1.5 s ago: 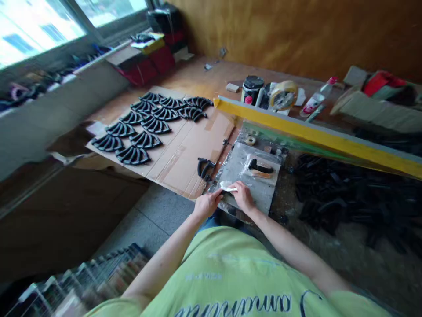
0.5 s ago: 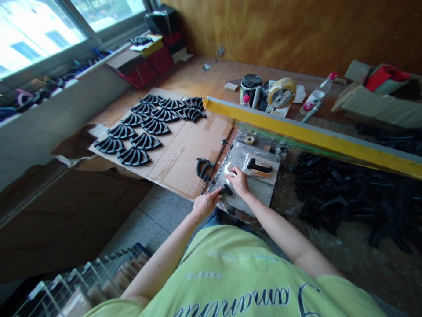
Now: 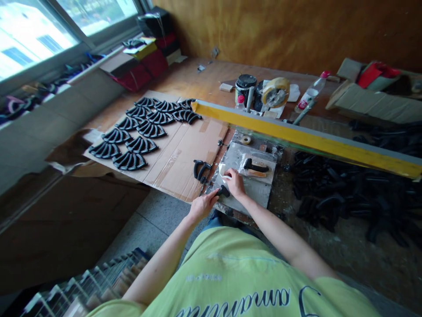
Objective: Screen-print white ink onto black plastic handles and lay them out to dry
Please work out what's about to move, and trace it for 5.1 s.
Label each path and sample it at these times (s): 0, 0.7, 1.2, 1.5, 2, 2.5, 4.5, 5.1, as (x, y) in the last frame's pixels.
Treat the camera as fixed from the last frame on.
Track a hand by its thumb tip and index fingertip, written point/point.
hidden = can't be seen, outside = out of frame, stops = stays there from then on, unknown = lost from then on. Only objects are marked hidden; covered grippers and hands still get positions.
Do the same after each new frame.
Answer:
screen-printing frame with yellow tape: (297, 141) (297, 141) (297, 141) (287, 137) (248, 183) (245, 180) (278, 134) (278, 134)
white wiping cloth: (224, 171) (292, 127) (292, 121) stops
small ink squeegee: hidden (265, 127) (265, 127) (265, 127) (265, 127) (257, 157) (271, 120) (271, 120)
black plastic handle: (222, 192) (261, 199) (277, 199) (287, 200) stops
black plastic handle: hidden hidden hidden hidden hidden hidden (320, 187) (255, 166)
left hand: (217, 198)/(218, 189) (266, 196)/(264, 194) unknown
right hand: (223, 179)/(225, 179) (300, 141)/(303, 134) (305, 176)/(302, 171) (314, 167)/(310, 161) (267, 141)/(269, 127) (263, 154)/(260, 154) (317, 189)/(313, 183) (255, 171)/(254, 168)

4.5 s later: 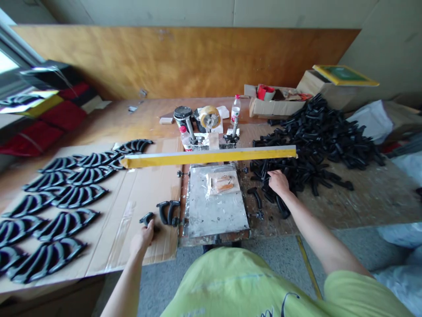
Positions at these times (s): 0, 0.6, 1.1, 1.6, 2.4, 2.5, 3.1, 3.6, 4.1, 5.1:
screen-printing frame with yellow tape: (211, 157) (211, 157) (216, 201) (216, 200) (216, 174) (220, 167) (222, 155) (222, 155) (219, 194) (217, 200)
small ink squeegee: (214, 141) (214, 141) (214, 141) (214, 182) (206, 145) (206, 145) (206, 145) (206, 145) (206, 145) (213, 184)
black plastic handle: (270, 176) (217, 184) hidden hidden (215, 183) (215, 183) (143, 220) (143, 223) stops
black plastic handle: hidden hidden hidden hidden hidden hidden (250, 172) (233, 176) hidden hidden
right hand: (271, 177)/(267, 174) (221, 186)/(219, 185) (240, 158)/(236, 152) (223, 183)/(220, 186) (241, 147)/(240, 145) (245, 149)/(243, 149) (246, 174)/(248, 177) (239, 181)/(235, 176) (246, 169)/(242, 167) (219, 184)/(213, 185)

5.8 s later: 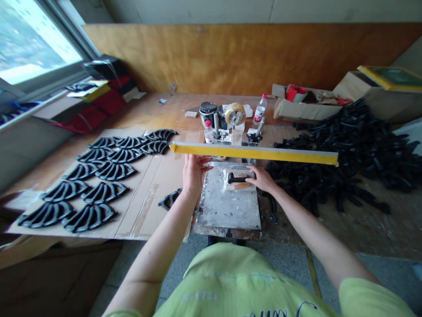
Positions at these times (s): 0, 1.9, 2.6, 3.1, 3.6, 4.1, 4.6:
white wiping cloth: hidden (270, 150) (220, 203) (225, 210) (221, 203) (248, 214) (265, 140)
black plastic handle: (239, 179) hidden (211, 207) (215, 207) (214, 208) (216, 208) (221, 207)
right hand: (251, 175)/(250, 168) (272, 150)/(270, 149) (225, 209)/(215, 202) (230, 217)/(219, 211) (225, 207)/(214, 205) (247, 208)/(241, 209) (261, 144)/(259, 140)

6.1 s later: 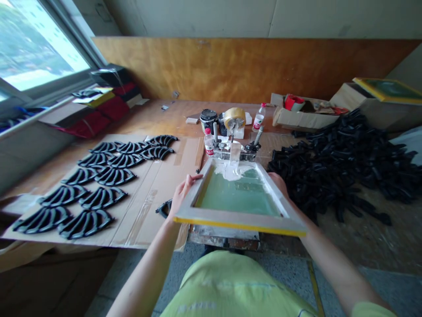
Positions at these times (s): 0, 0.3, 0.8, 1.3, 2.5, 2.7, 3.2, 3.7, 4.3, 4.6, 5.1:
screen-printing frame with yellow tape: (237, 194) (231, 205) (230, 204) (230, 205) (241, 163) (241, 163) (246, 172) (232, 203) (231, 203) (231, 203) (247, 171)
small ink squeegee: (235, 153) (234, 163) (233, 183) (233, 158) (233, 147) (233, 147) (233, 147) (231, 164) (233, 185) (234, 188) (234, 147)
black plastic handle: hidden hidden hidden hidden hidden (274, 191) (236, 188) hidden hidden hidden (235, 187)
left hand: (193, 177)/(202, 178) (207, 200)/(203, 191) (206, 200)/(204, 193) (201, 193)/(201, 187) (162, 218)/(163, 228) (166, 214)/(164, 225) (187, 160)/(201, 161) (206, 202)/(202, 194) (206, 202)/(204, 195) (205, 202)/(204, 195) (191, 160)/(199, 159)
right hand: (264, 177)/(260, 177) (235, 167)/(232, 161) (236, 186)/(233, 188) (233, 163)/(230, 150) (304, 196)/(296, 191) (272, 193)/(271, 187) (243, 190)/(242, 187) (232, 167)/(230, 162) (236, 187)/(234, 190) (235, 189)/(231, 190) (267, 153)/(265, 152)

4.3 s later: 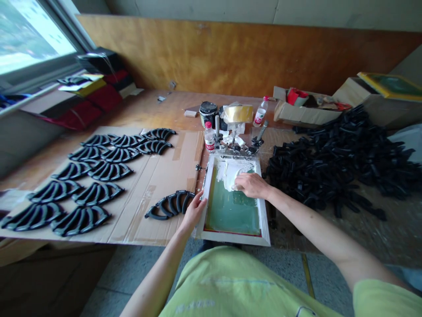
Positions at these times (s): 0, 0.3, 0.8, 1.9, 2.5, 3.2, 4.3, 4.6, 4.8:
screen-printing frame with yellow tape: (233, 200) (233, 200) (253, 170) (245, 160) stops
small ink squeegee: (235, 181) (236, 184) (237, 143) stops
black plastic handle: hidden hidden (240, 185) (139, 222) (133, 212) hidden hidden hidden hidden
bunch of black plastic handles: (172, 205) (172, 205) (172, 205) (154, 208) (149, 202) (152, 188) (147, 161) stops
left hand: (207, 199)/(205, 192) (207, 199)/(205, 191) (194, 156)/(201, 155) (148, 219)/(155, 229) (140, 212)/(144, 221) (164, 198)/(159, 192) (207, 215)/(214, 196) (231, 203)/(239, 194) (216, 192)/(218, 181)
right hand: (238, 184)/(236, 187) (238, 186)/(234, 186) (271, 149)/(268, 148) (168, 208)/(173, 202) (164, 208)/(167, 199) (164, 198)/(170, 191) (167, 166)/(168, 165) unknown

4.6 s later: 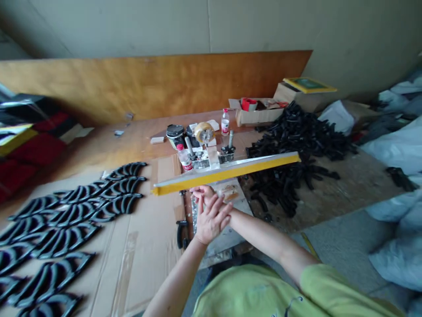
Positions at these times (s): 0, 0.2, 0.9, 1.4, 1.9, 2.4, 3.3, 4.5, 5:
screen-printing frame with yellow tape: (228, 173) (228, 173) (228, 173) (228, 173) (231, 199) (227, 212) (230, 189) (222, 170) (228, 167)
small ink squeegee: (213, 157) (213, 157) (213, 157) (213, 157) (213, 157) (218, 183) (218, 159) stops
black plastic handle: (260, 202) (260, 200) (262, 196) (226, 193) hidden hidden hidden (171, 242) hidden
black plastic handle: hidden hidden hidden hidden hidden hidden hidden (265, 182) (227, 192)
left hand: (225, 216)/(230, 204) (208, 210)/(206, 199) (208, 231)/(207, 228) (177, 191)/(176, 189) (182, 197)/(190, 195) (200, 216)/(196, 210) (179, 190)/(186, 187) unknown

